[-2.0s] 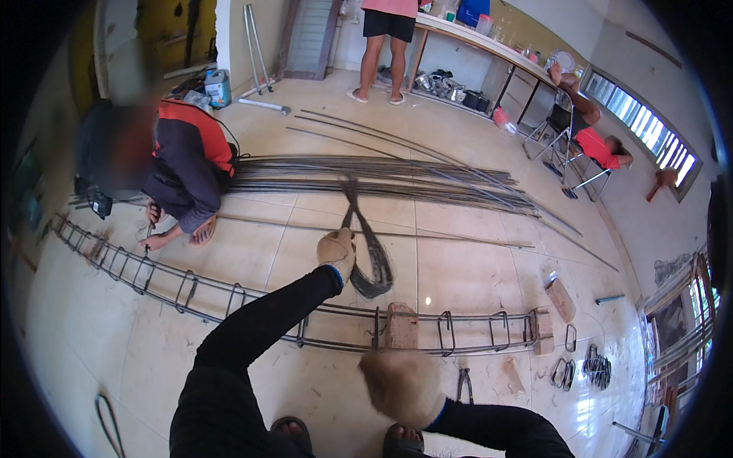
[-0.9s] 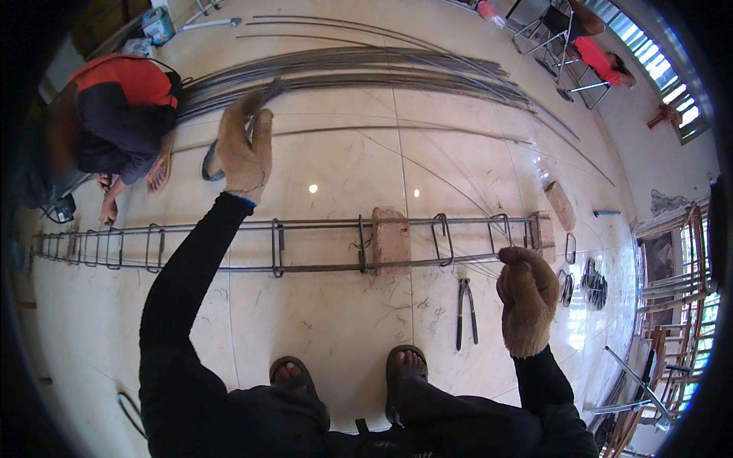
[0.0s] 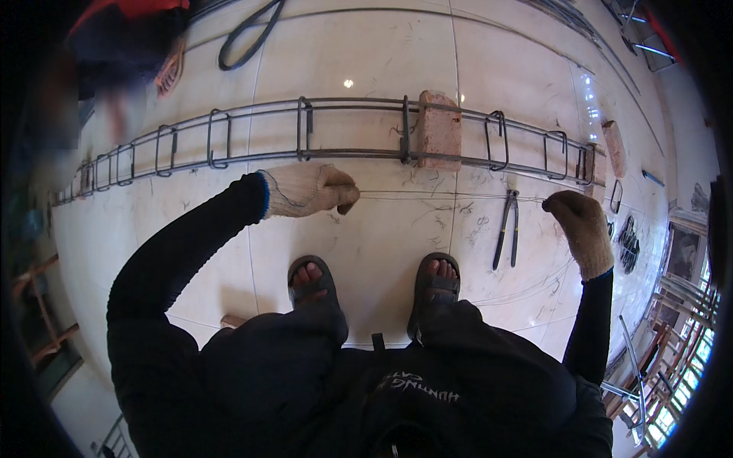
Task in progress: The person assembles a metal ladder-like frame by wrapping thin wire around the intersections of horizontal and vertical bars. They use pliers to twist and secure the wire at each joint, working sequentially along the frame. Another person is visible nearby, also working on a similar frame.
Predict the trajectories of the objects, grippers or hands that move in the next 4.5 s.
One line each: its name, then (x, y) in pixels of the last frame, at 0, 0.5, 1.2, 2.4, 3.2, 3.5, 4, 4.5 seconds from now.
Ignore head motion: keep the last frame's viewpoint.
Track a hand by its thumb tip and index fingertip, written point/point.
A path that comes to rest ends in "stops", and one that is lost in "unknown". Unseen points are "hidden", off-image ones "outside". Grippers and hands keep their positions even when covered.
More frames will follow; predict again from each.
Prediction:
thin tie wire strands: (470, 196) (574, 122) (401, 91) (460, 177) (471, 157) (471, 161) (472, 157) (465, 151)
left hand: (357, 198)/(340, 211) (254, 77)/(276, 76) (396, 99)/(398, 140) (389, 229)/(379, 238) (394, 195)/(407, 196) (395, 168)/(411, 174) (419, 167)/(433, 168) (424, 171)/(430, 160)
right hand: (555, 202)/(550, 206) (614, 180)/(603, 176) (407, 221)/(389, 212) (559, 130)/(568, 111) (558, 129)/(550, 113) (560, 133)/(541, 114) (528, 135)/(521, 116) (516, 140)/(504, 126)

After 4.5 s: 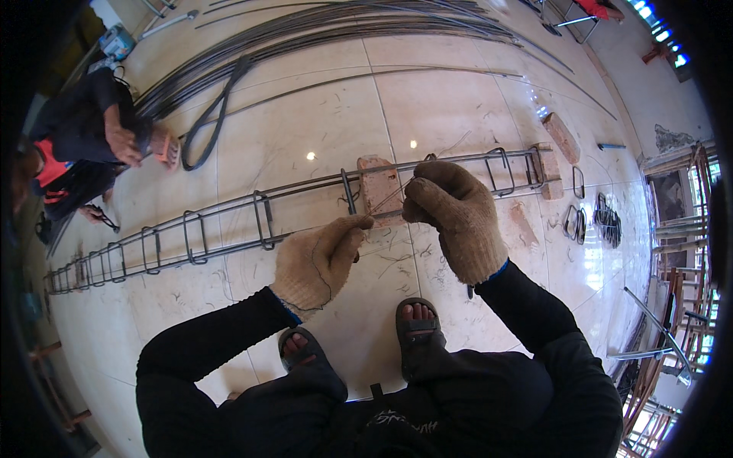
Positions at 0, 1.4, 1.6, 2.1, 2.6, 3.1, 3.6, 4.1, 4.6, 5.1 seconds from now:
thin tie wire strands: (387, 207) (388, 219) (388, 221) (385, 254) (405, 266) (396, 232) (364, 238) (359, 280) (367, 262) (365, 262)
left hand: (358, 234)/(364, 223) (352, 255)/(360, 255) (352, 263)/(351, 266) (305, 311)/(303, 314) (266, 368)/(263, 343) (385, 235)/(390, 252) (355, 258)/(353, 266) (345, 286)/(347, 284) (349, 282)/(352, 286) (347, 272)/(348, 272)
right hand: (422, 183)/(417, 172) (457, 157)/(434, 156) (447, 158)/(445, 157) (500, 132)/(502, 145) (471, 157)/(480, 170) (442, 161)/(433, 180) (401, 190)/(397, 178) (371, 283)/(371, 279) (400, 237)/(397, 240) (387, 270)/(389, 267)

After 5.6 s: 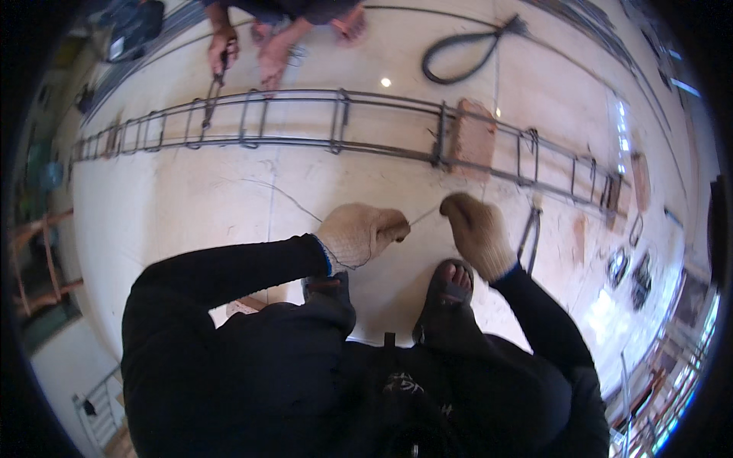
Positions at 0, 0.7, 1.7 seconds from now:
left hand: (394, 231)/(396, 231) (396, 211)/(387, 229) (391, 236)/(386, 243)
right hand: (449, 208)/(441, 205) (437, 207)/(441, 193) (493, 209)/(490, 212)

